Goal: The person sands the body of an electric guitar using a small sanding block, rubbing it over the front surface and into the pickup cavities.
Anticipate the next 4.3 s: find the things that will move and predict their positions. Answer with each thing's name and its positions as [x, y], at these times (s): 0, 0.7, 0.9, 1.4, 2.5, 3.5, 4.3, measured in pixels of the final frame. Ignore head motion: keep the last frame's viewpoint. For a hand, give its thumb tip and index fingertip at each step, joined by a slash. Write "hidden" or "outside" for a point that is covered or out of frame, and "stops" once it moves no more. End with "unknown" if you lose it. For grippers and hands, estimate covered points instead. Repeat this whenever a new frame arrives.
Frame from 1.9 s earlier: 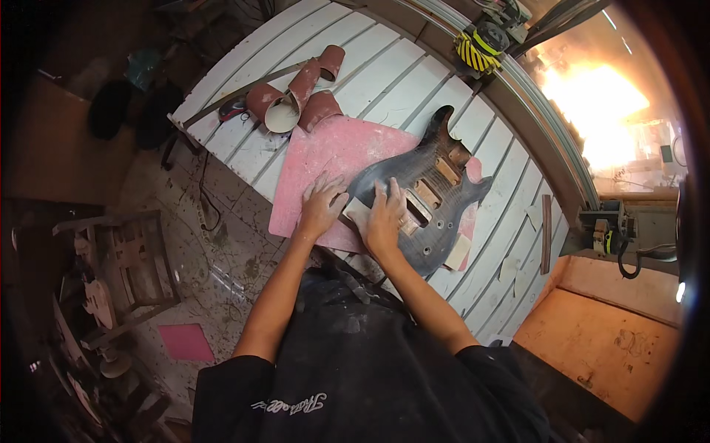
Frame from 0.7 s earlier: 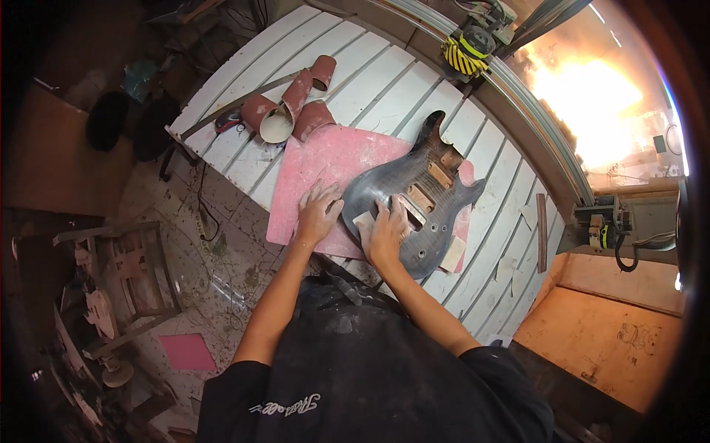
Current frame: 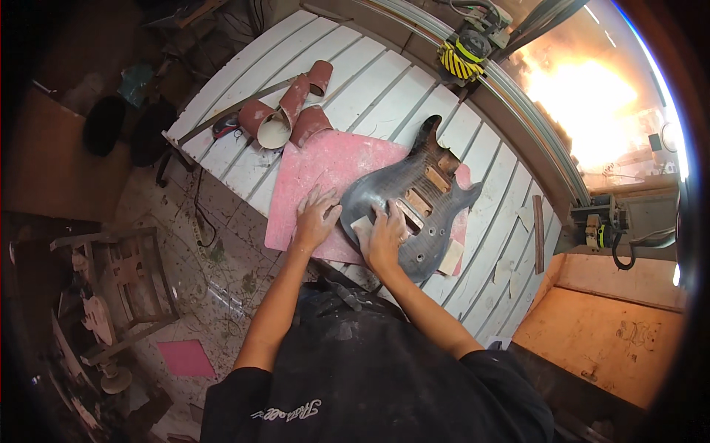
gray sandpaper sheet: [363, 228] [361, 229] [366, 203] [361, 228] [430, 232] [415, 232] [375, 207]
left hand: [339, 209]/[337, 200] [340, 211]/[336, 202] [339, 210]/[336, 200] [341, 211]/[338, 202] [354, 196]/[333, 185] [358, 208]/[338, 190] [347, 198]/[341, 192]
right hand: [358, 228]/[377, 206] [355, 228]/[371, 202] [362, 203]/[382, 179] [357, 223]/[373, 197] [432, 223]/[433, 224] [406, 238]/[413, 229] [384, 222]/[368, 213]

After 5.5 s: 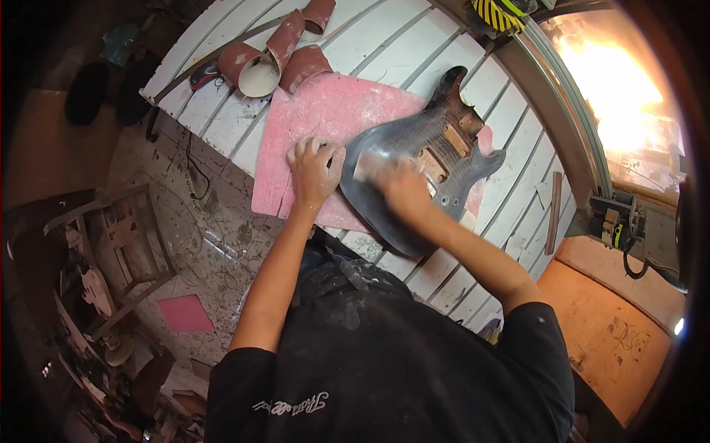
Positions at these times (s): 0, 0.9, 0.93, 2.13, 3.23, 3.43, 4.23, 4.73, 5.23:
gray sandpaper sheet: [369, 167] [360, 181] [368, 165] [351, 189] [363, 170] [360, 179] [371, 168] [439, 188] [428, 187]
left hand: [341, 152]/[336, 148] [343, 152]/[338, 148] [342, 151]/[338, 147] [343, 152]/[338, 148] [342, 152]/[336, 147] [343, 152]/[337, 148] [345, 153]/[338, 147] [358, 172]/[333, 147] [362, 198]/[334, 146]
right hand: [383, 187]/[365, 169] [370, 193]/[355, 175] [377, 178]/[363, 158] [376, 200]/[351, 183] [375, 185]/[359, 163] [369, 197]/[353, 174] [383, 185]/[364, 165] [437, 213]/[439, 187] [426, 212]/[430, 188]

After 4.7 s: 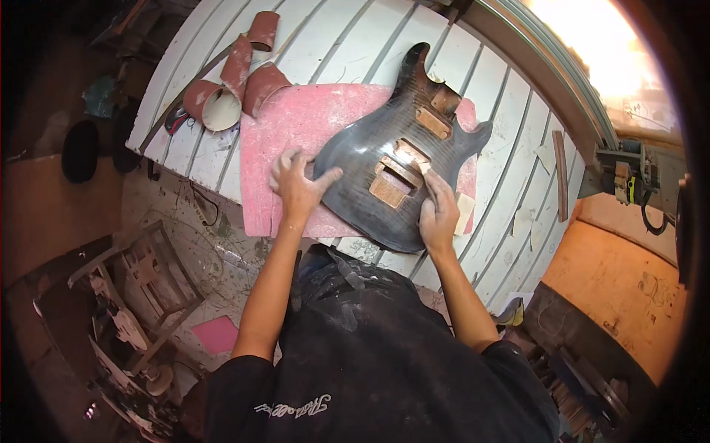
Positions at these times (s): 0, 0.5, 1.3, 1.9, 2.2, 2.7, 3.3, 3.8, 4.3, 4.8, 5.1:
gray sandpaper sheet: [427, 175] [416, 176] [414, 176] [415, 175] [413, 175] [394, 182] [368, 206] [372, 208] [367, 209] [362, 232] [374, 208]
small pale sanding block: [464, 214] [464, 214] [464, 214] [464, 214] [464, 214] [464, 214] [462, 202] [467, 197] [377, 236] [361, 242] [370, 211]
left hand: [341, 175]/[313, 156] [350, 201]/[312, 155] [343, 194]/[308, 155] [334, 179]/[309, 150] [329, 173]/[312, 155] [339, 175]/[323, 157] [354, 207]/[354, 197] [353, 212]/[358, 199] [355, 214]/[353, 197] [347, 220]/[335, 191] [333, 167]/[324, 149]
right hand: [430, 201]/[427, 174] [419, 202]/[417, 177] [417, 201]/[415, 176] [417, 201]/[415, 177] [416, 201]/[415, 176] [402, 204]/[399, 184] [451, 201]/[467, 201] [467, 200]/[466, 187] [389, 204]/[369, 200] [372, 224]/[350, 218] [372, 222]/[363, 207]

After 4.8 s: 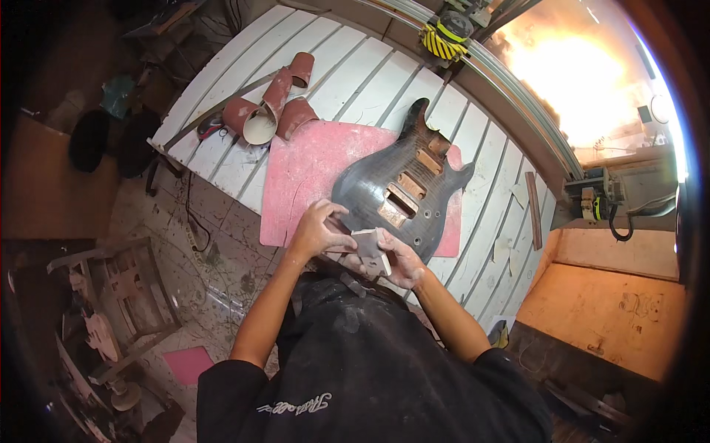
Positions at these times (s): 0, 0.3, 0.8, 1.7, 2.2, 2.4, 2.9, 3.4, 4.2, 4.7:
gray sandpaper sheet: [367, 248] [377, 230] [366, 215] [359, 204] [369, 223] [355, 196] [369, 224] [364, 213] [355, 202] [354, 195]
small pale sanding block: [371, 250] [375, 229] [365, 215] [358, 204] [368, 222] [355, 196] [369, 224] [364, 213] [356, 202] [354, 195]
left hand: [353, 238]/[345, 213] [342, 194]/[336, 179] [339, 190]/[337, 176] [335, 189]/[335, 176] [336, 189]/[335, 176] [334, 189]/[333, 176] [334, 190]/[333, 177] [338, 190]/[334, 177] [337, 193]/[332, 175] [332, 189]/[333, 176]
right hand: [379, 237]/[358, 234] [373, 243]/[368, 228] [365, 227]/[357, 215] [358, 221]/[353, 211] [363, 229]/[358, 222] [353, 214]/[349, 206] [362, 231]/[359, 223] [361, 223]/[358, 215] [356, 218]/[354, 211] [351, 210]/[351, 202]

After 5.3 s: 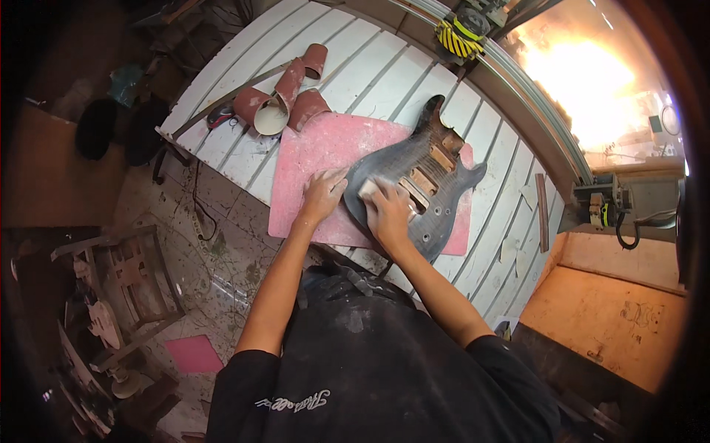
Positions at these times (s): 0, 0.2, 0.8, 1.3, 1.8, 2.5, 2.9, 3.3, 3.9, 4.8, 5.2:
gray sandpaper sheet: [371, 192] [371, 196] [380, 207] [378, 209] [438, 245] [466, 251] [457, 254] [457, 252] [459, 252] [372, 184] [378, 180]
small pale sanding block: [371, 192] [371, 196] [380, 207] [378, 209] [438, 245] [466, 251] [457, 254] [457, 252] [459, 252] [372, 184] [378, 180]
left hand: [345, 184]/[345, 170] [342, 183]/[344, 169] [349, 190]/[345, 170] [347, 189]/[344, 170] [356, 196]/[339, 168] [361, 213]/[342, 174] [372, 225]/[352, 180] [372, 224]/[347, 182] [373, 228]/[345, 187] [346, 181]/[360, 167] [349, 186]/[360, 168]
right hand: [366, 201]/[367, 193] [366, 203]/[368, 194] [375, 216]/[377, 208] [374, 222]/[376, 216] [430, 256]/[433, 252] [456, 256]/[460, 253] [448, 258]/[457, 253] [448, 256]/[458, 251] [449, 254]/[458, 250] [364, 195]/[363, 183] [367, 190]/[366, 180]

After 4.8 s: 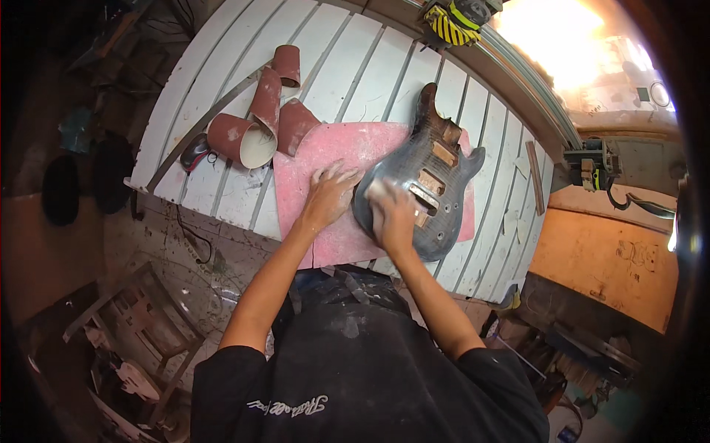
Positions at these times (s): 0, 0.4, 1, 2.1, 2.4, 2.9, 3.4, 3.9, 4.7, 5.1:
gray sandpaper sheet: [378, 192] [383, 186] [373, 211] [375, 208] [376, 194] [380, 208] [373, 185] [380, 203] stops
small pale sanding block: [378, 192] [383, 186] [373, 211] [375, 208] [376, 194] [380, 208] [373, 185] [380, 203] stops
right hand: [372, 204]/[370, 193] [374, 199]/[372, 189] [369, 218]/[368, 208] [369, 206]/[366, 198] [370, 207]/[368, 199] [373, 217]/[371, 208] [369, 200]/[367, 193] [376, 214]/[374, 208] [376, 216]/[375, 209] [370, 217]/[369, 209]

